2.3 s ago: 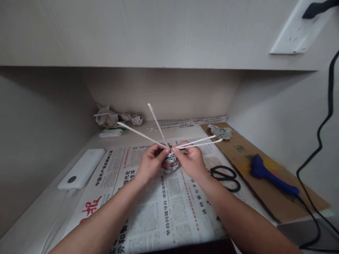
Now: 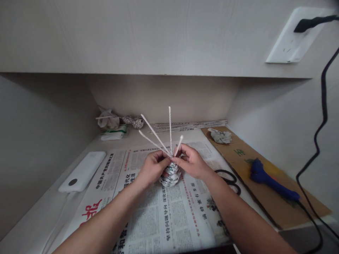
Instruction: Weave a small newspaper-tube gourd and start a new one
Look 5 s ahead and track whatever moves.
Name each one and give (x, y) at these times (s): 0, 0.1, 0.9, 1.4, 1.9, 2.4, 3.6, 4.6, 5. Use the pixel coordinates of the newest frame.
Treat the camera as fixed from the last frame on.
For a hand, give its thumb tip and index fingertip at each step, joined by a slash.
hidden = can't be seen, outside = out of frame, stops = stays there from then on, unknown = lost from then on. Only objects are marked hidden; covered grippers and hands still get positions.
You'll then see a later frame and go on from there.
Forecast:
left hand: (175, 158)/(172, 161) (175, 157)/(173, 161) (174, 158)/(172, 162) (174, 158)/(172, 161) (174, 159)/(173, 160) (176, 160)/(174, 159) (176, 160)/(172, 159) (171, 151)/(170, 154) (171, 153)/(169, 156)
right hand: (173, 158)/(175, 156) (173, 158)/(175, 156) (173, 159)/(175, 157) (174, 158)/(174, 157) (175, 157)/(175, 156) (174, 153)/(177, 155) (175, 149)/(176, 152) (172, 154)/(172, 153) (173, 154)/(173, 154)

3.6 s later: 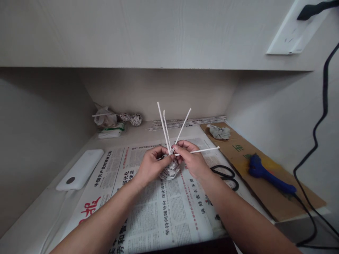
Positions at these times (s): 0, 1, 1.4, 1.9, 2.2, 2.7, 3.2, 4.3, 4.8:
woven newspaper-tube gourd with loose strands: (170, 168) (170, 166) (171, 166) (172, 166) (173, 165) (174, 166) (174, 167) (167, 159) (168, 158)
left hand: (174, 157)/(171, 156) (169, 148)/(168, 150) (169, 149)/(167, 153) (170, 150)/(167, 152) (171, 150)/(170, 150) (172, 152)/(169, 154) (171, 150)/(168, 153) (167, 147)/(164, 149) (168, 149)/(166, 150)
right hand: (174, 145)/(175, 149) (170, 150)/(170, 150) stops

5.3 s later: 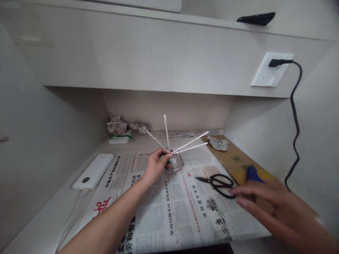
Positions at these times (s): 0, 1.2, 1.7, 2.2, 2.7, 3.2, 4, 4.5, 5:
woven newspaper-tube gourd with loose strands: (172, 162) (172, 167) (171, 168) (173, 170) stops
black scissors: (217, 183) (217, 183) (210, 184) (196, 165) (198, 166) (196, 166) (206, 159) (216, 169) (212, 169)
left hand: (174, 154)/(171, 156) (174, 155)/(170, 157) (176, 157)/(172, 157) (179, 160)/(175, 159) (179, 161)/(175, 161) (178, 162)/(176, 161) (179, 162)/(176, 162) (176, 156)/(172, 157) (173, 154)/(172, 156)

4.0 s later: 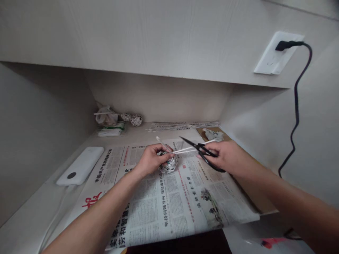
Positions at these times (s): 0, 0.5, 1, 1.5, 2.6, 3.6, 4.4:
black scissors: (203, 151) (211, 160) (208, 161) (204, 162) stops
left hand: (174, 155)/(171, 154) (171, 148)/(167, 150) (168, 146)/(167, 148) (165, 143)/(162, 145) (169, 146)/(164, 148) (167, 144)/(162, 145) (166, 144)/(164, 146)
right hand: (201, 154)/(207, 157) (212, 162)/(217, 166) (185, 154)/(183, 152) (167, 143)/(166, 142) (168, 146)/(168, 147) (170, 145)/(170, 147) (166, 149)/(167, 148)

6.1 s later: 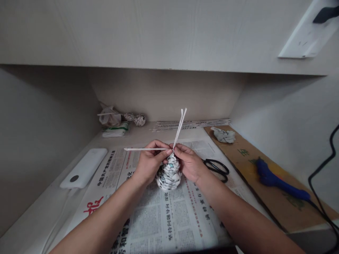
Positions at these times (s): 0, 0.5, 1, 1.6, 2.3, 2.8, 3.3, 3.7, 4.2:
woven newspaper-tube gourd with loose strands: (169, 173) (168, 175) (168, 169) (168, 169) (172, 171) (173, 171) (171, 169) (173, 166) (173, 167)

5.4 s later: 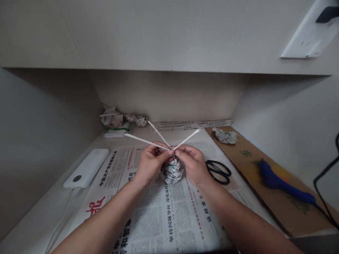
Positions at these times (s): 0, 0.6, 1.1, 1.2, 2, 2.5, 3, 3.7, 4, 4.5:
woven newspaper-tube gourd with loose strands: (173, 169) (174, 168) (175, 168) (176, 169) (178, 173) (178, 173) (181, 174) (179, 176) (177, 172) (177, 175)
left hand: (175, 152)/(170, 151) (175, 151)/(173, 149) (173, 150)/(171, 149) (173, 150)/(170, 149) (174, 151)/(172, 148) (177, 154)/(176, 148) (175, 152)/(175, 149) (180, 156)/(177, 155) (180, 156)/(176, 152) (178, 152)/(176, 153)
right hand: (175, 151)/(174, 151) (175, 149)/(176, 149) (174, 150)/(176, 151) (174, 151)/(175, 152) (173, 152)/(175, 152) (176, 148)/(175, 150) (177, 148)/(177, 147) (180, 146)/(182, 150) stops

